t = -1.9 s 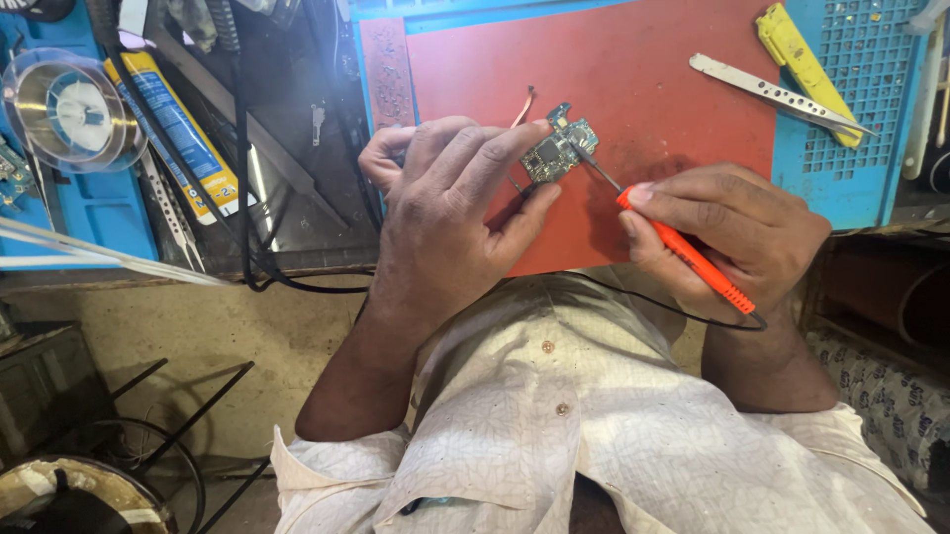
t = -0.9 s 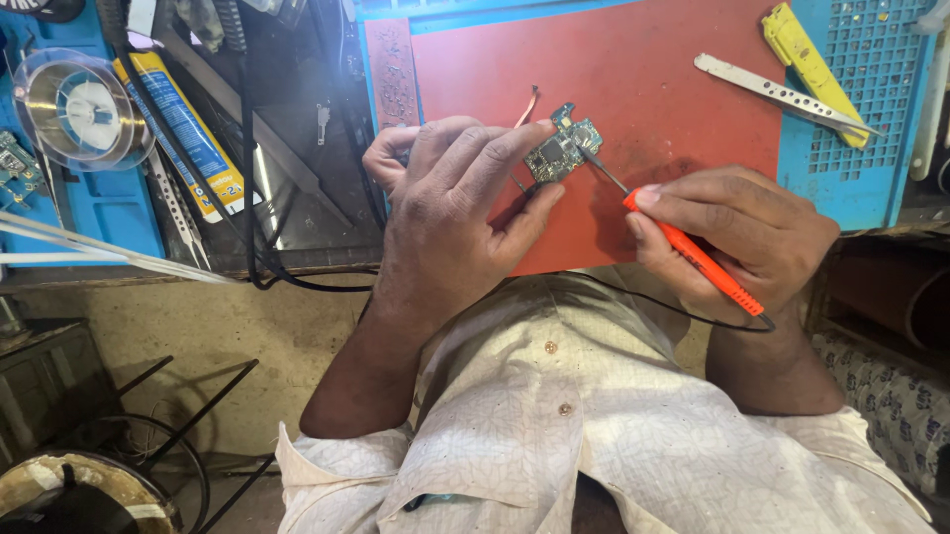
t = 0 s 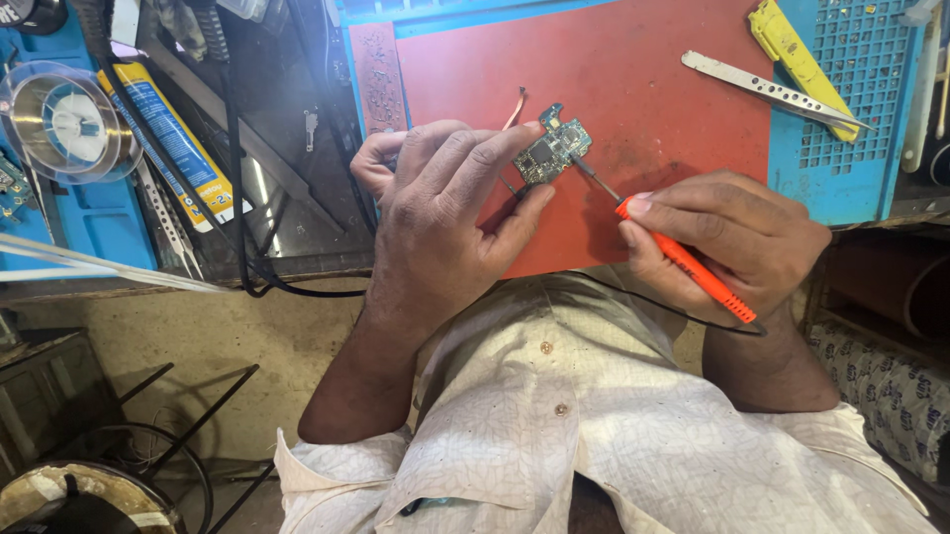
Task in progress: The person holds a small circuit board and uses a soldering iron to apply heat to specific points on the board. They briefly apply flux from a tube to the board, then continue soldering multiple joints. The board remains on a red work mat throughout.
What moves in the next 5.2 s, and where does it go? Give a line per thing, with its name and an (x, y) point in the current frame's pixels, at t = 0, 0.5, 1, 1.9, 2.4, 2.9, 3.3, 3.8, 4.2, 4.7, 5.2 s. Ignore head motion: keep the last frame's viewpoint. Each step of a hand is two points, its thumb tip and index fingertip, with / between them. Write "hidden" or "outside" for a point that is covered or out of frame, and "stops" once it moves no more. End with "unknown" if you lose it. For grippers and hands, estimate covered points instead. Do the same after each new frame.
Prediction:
orange soldering iron: (681, 258) (695, 248) (687, 256) (696, 246) (682, 257) (693, 247) (686, 253) (696, 242) (695, 241) (682, 252) (691, 241)
right hand: (628, 216)/(644, 200) (634, 208)/(652, 196) (633, 210)/(650, 197) (629, 204)/(650, 195) (625, 209)/(649, 199) (627, 212)/(649, 200) (628, 214)/(647, 201) (636, 192)/(653, 176) (638, 194)/(654, 179) (627, 213)/(643, 197) (631, 194)/(649, 183)

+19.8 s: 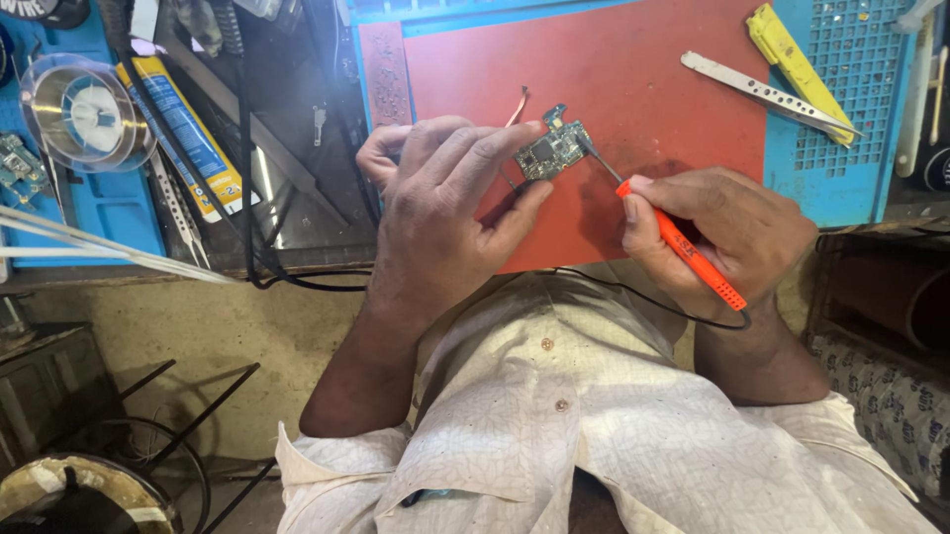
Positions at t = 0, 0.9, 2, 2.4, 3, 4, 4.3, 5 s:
orange soldering iron: (677, 242) (752, 233) (702, 237) (708, 229) (711, 229) (709, 228) (712, 222) (705, 229)
copper desoldering wick on teal spool: (517, 111) (518, 112) hidden hidden (505, 125) stops
left hand: (550, 191)/(539, 132) (543, 186)/(544, 132) (523, 147)/(543, 89) (523, 151)/(523, 72) (525, 157)/(517, 62) stops
right hand: (630, 196)/(646, 182) (684, 191)/(705, 167) (640, 212)/(647, 189) (641, 201)/(651, 177) (644, 201)/(656, 179) (640, 212)/(650, 190) (644, 203)/(654, 180) (637, 213)/(645, 187)

